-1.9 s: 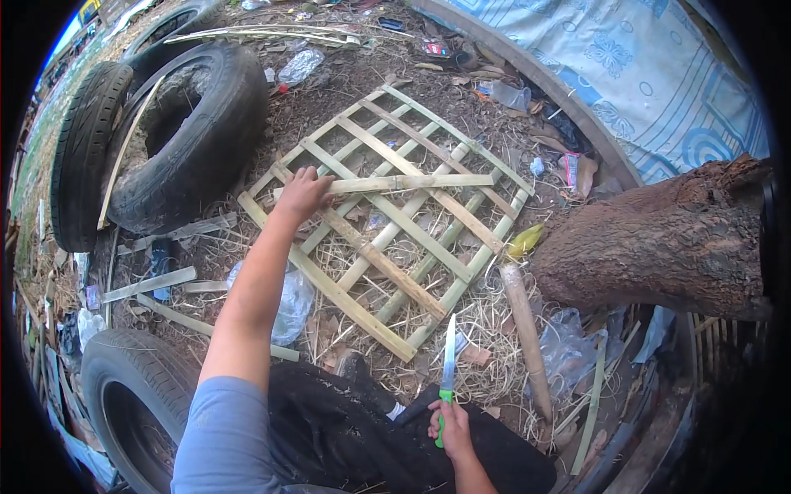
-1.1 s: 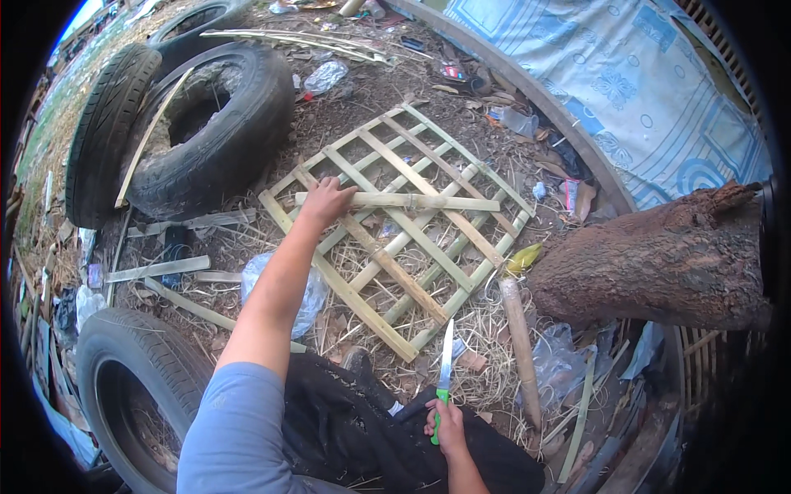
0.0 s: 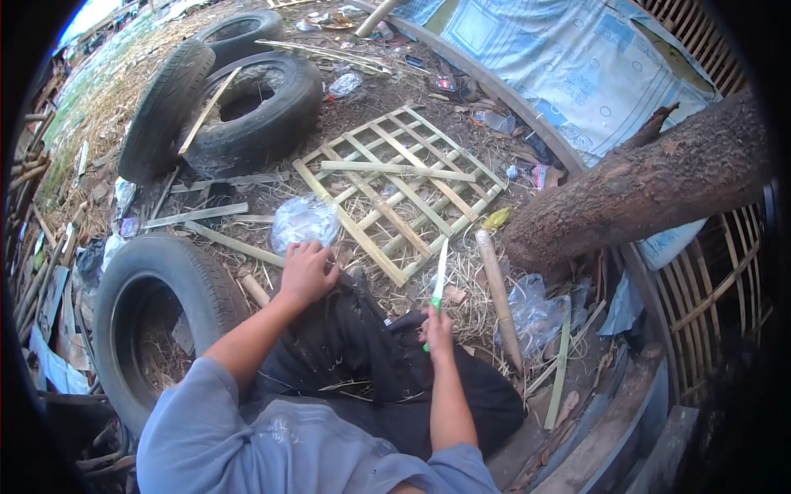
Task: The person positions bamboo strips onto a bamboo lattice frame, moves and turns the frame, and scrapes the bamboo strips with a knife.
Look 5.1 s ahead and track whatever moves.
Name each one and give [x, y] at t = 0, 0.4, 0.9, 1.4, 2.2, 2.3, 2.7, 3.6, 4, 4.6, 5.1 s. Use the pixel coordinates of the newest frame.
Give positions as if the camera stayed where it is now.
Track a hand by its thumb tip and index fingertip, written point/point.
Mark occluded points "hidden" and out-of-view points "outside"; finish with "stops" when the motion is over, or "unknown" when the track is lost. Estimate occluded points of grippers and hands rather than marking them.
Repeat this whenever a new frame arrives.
green-handled knife: [438, 294] [492, 304] [481, 321] [483, 319] [471, 310] stops
long greenish bamboo strip: [241, 247] [241, 247] [241, 247] [240, 250] [291, 208] [329, 185] [421, 192] [411, 187] [411, 185] [411, 190] [419, 206]
left hand: [337, 264]/[329, 259] [331, 282]/[325, 277] [303, 252]/[299, 250] [264, 254]/[263, 256] [341, 243]/[332, 236] [366, 247]/[369, 238] [342, 291]/[340, 280] [344, 294]/[348, 292] stops
right hand: [435, 305]/[427, 313] [491, 312]/[498, 313] [475, 335]/[488, 328] [480, 335]/[491, 333] [374, 303]/[384, 279] [390, 303]/[397, 289] [418, 247]/[416, 244] [413, 229]/[412, 233] [413, 223]/[413, 227] [411, 230]/[411, 233] [420, 257]/[417, 256]

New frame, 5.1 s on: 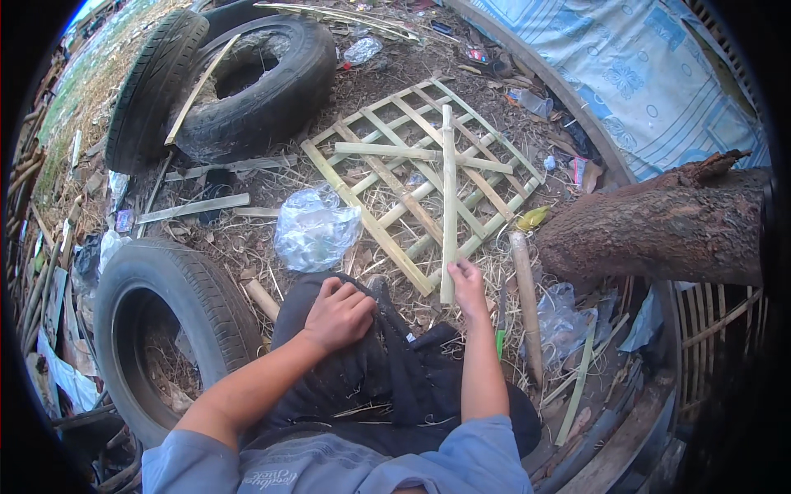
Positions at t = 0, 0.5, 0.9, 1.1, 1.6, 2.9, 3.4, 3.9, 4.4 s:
short pale bamboo strip: [425, 154] [425, 154] [425, 154] [425, 154] [425, 154] [490, 215] [579, 330] stops
long greenish bamboo strip: [450, 201] [466, 255] [276, 197] [169, 188] [226, 251] stops
right hand: [448, 264]/[444, 261] [456, 326]/[451, 320] [315, 314]/[309, 290] [211, 252]/[213, 239] [249, 229]/[263, 203] [511, 269]/[522, 258] [484, 289]/[496, 271] [457, 253]/[461, 255] [467, 244]/[470, 245]

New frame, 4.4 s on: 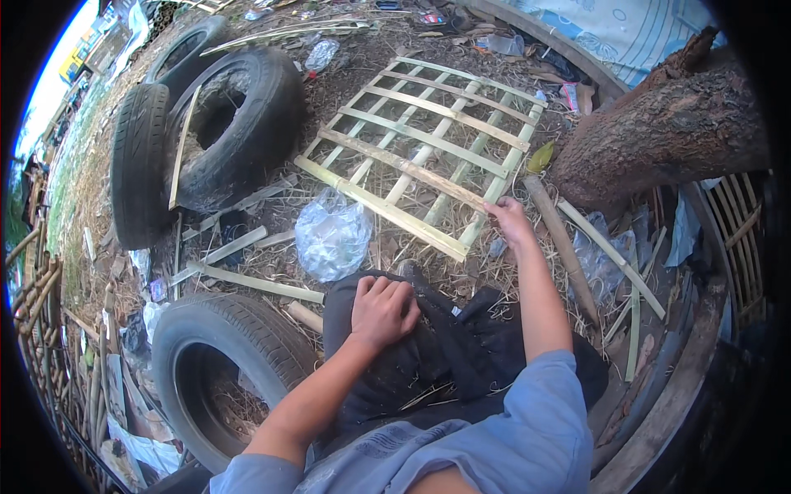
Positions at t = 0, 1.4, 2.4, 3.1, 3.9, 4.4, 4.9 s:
bamboo lattice frame: [423, 149] [380, 74] [353, 64] [314, 40] [285, 51] [304, 104] [304, 104]
left hand: [412, 299]/[406, 297] [419, 300]/[409, 296] [262, 96]/[259, 94] [207, 30]/[207, 39] [156, 82]/[161, 87] [188, 128]/[164, 112] [331, 280]/[304, 253]
right hand: [482, 204]/[486, 204] [406, 10]/[412, 40] [381, 11]/[391, 33] [566, 290]/[561, 287] [535, 294]/[532, 291] [536, 296]/[532, 293] [531, 299]/[528, 295]

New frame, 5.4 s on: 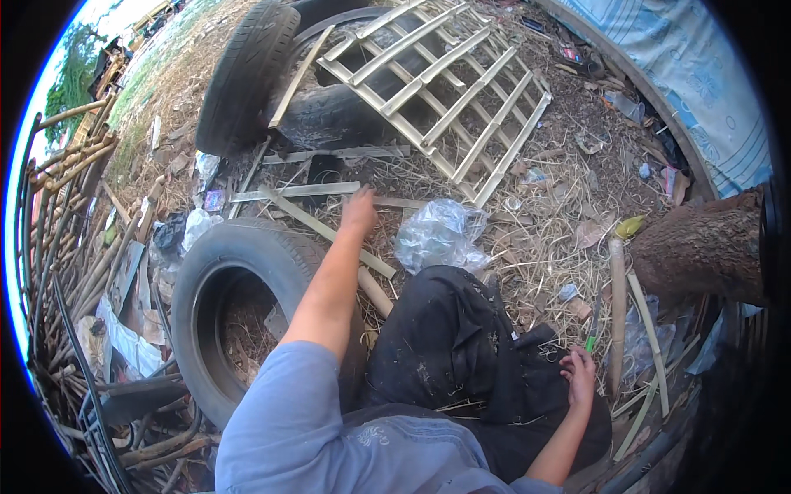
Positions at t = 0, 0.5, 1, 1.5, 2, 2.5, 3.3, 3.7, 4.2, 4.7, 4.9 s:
green-handled knife: [592, 331] [592, 331] [592, 331] [592, 331] [592, 331] [592, 331] [607, 337] [441, 333] [446, 333] [453, 327] [460, 327]
brownish bamboo strip: [400, 203] [398, 224] [397, 299] [537, 430] [641, 454] [591, 346] [555, 321] [543, 313] [536, 310] [532, 313] [530, 314]
left hand: [372, 210]/[374, 192] [351, 219]/[348, 214] [288, 241]/[289, 226] [262, 290]/[270, 274] [432, 394]/[437, 383] [424, 343]/[418, 356] [431, 338]/[426, 353] [435, 338]/[427, 349] [435, 341]/[431, 341] [436, 337]/[428, 348] [438, 337]/[430, 348]
right hand: [575, 352]/[573, 349] [569, 351]/[567, 348] [568, 356]/[567, 349] [550, 354]/[554, 339] [493, 337]/[503, 318] [577, 326]/[585, 322] [595, 348]/[587, 349] [455, 353]/[475, 359] [463, 349]/[488, 350] [472, 345]/[498, 345] [479, 344]/[505, 343]

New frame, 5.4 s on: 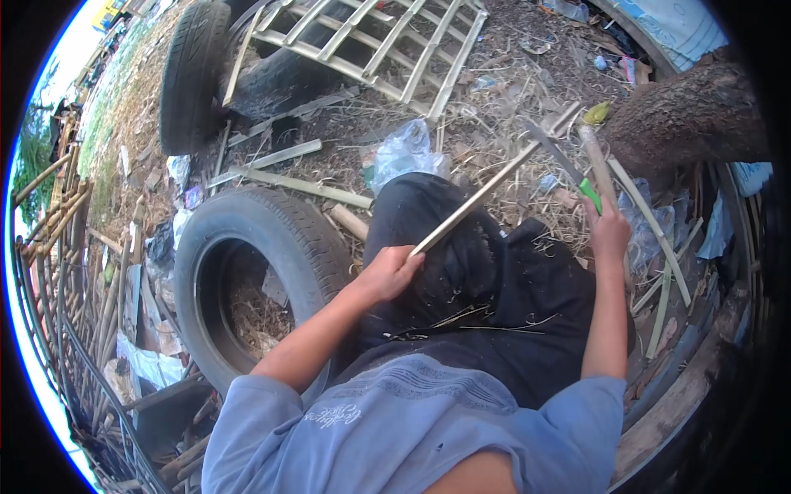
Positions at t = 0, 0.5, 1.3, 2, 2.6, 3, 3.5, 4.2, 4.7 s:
green-handled knife: [576, 177] [426, 224] [550, 150] [464, 187] [426, 220] [442, 207] [516, 138] [495, 153] [493, 175]
brownish bamboo strip: [493, 183] [480, 166] [477, 166] [470, 162] [477, 157] [467, 158] [473, 163] [468, 168] [464, 167]
left hand: [419, 254]/[414, 268] [415, 247]/[408, 266] [410, 243]/[406, 267] [407, 242]/[402, 268] [411, 249]/[404, 264] [413, 246]/[405, 258] [413, 249]/[401, 269] [416, 252]/[393, 275] [423, 260]/[397, 277]
right hand: [583, 195]/[594, 201] [447, 241]/[476, 243] [561, 173]/[577, 188] [479, 207]/[505, 206] [452, 234]/[478, 236] [463, 220]/[492, 214] [533, 163]/[548, 180] [518, 173]/[511, 188] [504, 197]/[504, 212]

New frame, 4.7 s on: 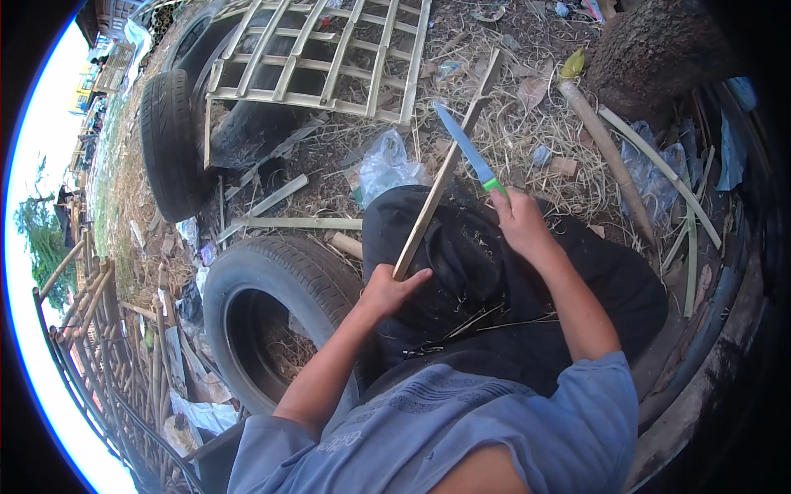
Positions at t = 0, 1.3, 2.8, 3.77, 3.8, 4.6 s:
green-handled knife: [480, 167] [476, 154] [487, 152] [477, 156] [477, 155] [489, 135]
right hand: [495, 188]/[501, 203] [493, 168]/[504, 192] [494, 176]/[498, 188] [495, 167]/[511, 194] stops

